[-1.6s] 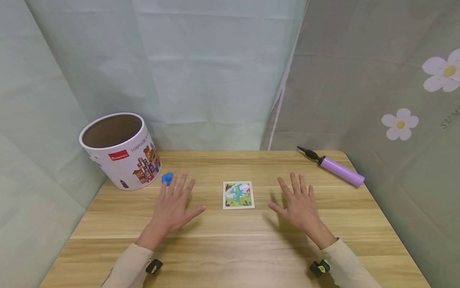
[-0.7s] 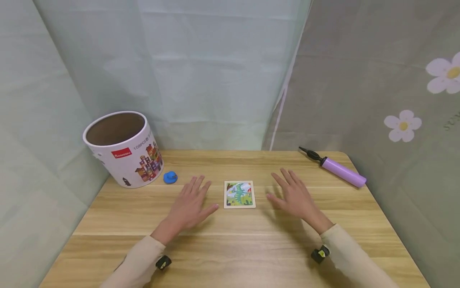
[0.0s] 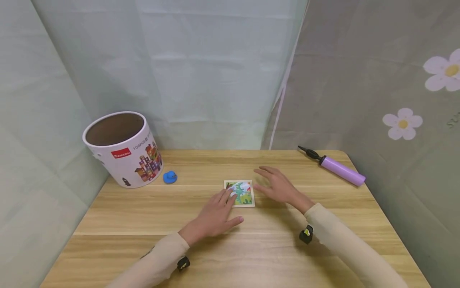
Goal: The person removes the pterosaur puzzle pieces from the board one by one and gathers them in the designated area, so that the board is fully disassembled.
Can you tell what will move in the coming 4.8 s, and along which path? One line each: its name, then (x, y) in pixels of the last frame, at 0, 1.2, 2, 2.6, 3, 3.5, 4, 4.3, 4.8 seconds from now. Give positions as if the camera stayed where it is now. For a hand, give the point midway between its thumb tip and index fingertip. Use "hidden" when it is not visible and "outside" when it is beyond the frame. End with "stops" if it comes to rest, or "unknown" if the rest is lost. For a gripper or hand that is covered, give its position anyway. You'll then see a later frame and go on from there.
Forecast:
right hand: (247, 178) (227, 180) (221, 186) stops

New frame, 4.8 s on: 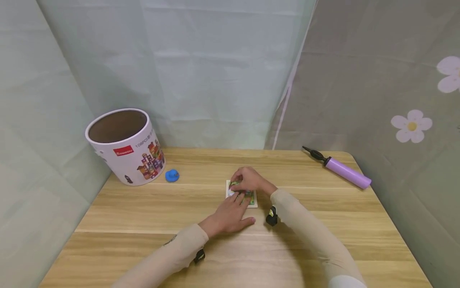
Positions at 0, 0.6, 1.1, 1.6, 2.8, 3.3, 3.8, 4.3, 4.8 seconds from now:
brown, green and white puzzle piece: (234, 184) (233, 183) (233, 183) (235, 180) (267, 184) stops
right hand: (223, 187) (223, 187) (224, 184) (229, 177) (259, 178) (260, 180) (255, 175) (238, 178) (229, 183)

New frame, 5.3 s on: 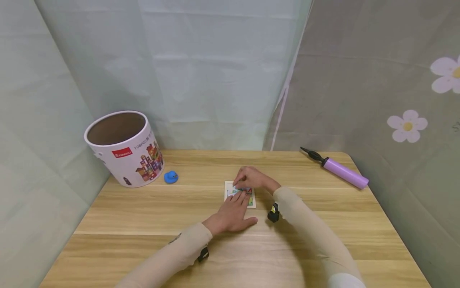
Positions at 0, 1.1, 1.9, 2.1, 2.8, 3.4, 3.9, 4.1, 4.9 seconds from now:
white and teal puzzle piece: (239, 188) (237, 186) (238, 185) (242, 183) (267, 182) (277, 184) stops
right hand: (226, 186) (228, 184) (230, 182) (235, 179) (260, 178) (270, 179) (271, 181) (271, 181) (260, 175)

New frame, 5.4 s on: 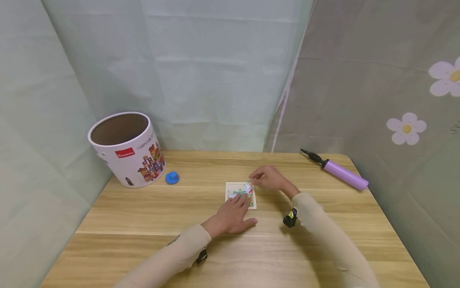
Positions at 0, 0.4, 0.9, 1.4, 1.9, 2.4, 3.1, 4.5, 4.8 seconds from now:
white and red puzzle piece: (248, 188) (248, 188) (248, 187) (248, 187) (248, 186) (260, 184) (282, 183) (292, 185) (292, 185)
right hand: (243, 180) (239, 185) (240, 188) (240, 189) (240, 184) (252, 179) (276, 179) (285, 181) (282, 179)

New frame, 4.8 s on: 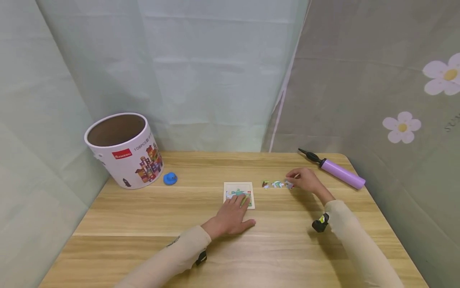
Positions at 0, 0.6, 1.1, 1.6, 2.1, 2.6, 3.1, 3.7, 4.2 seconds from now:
mostly white puzzle piece: (229, 194) (229, 194) (229, 194) (229, 194) (229, 194) (230, 195) (230, 194) (233, 190) (248, 187)
right hand: (280, 179) (258, 180) (240, 183) (228, 187) (223, 191) (221, 194) (220, 194) (224, 188) (240, 184)

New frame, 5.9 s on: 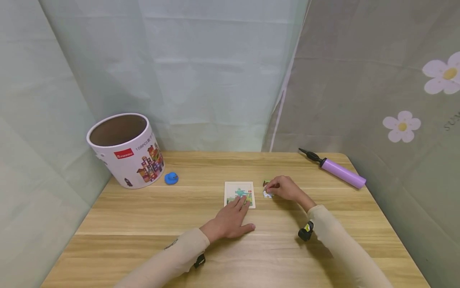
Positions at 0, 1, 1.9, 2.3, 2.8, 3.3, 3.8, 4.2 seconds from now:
teal puzzle piece: (240, 193) (240, 193) (240, 196) (240, 196) (240, 196) (240, 196) (239, 193) (251, 191)
right hand: (259, 191) (239, 186) (231, 192) (231, 192) (231, 192) (231, 191) (232, 187) (244, 184)

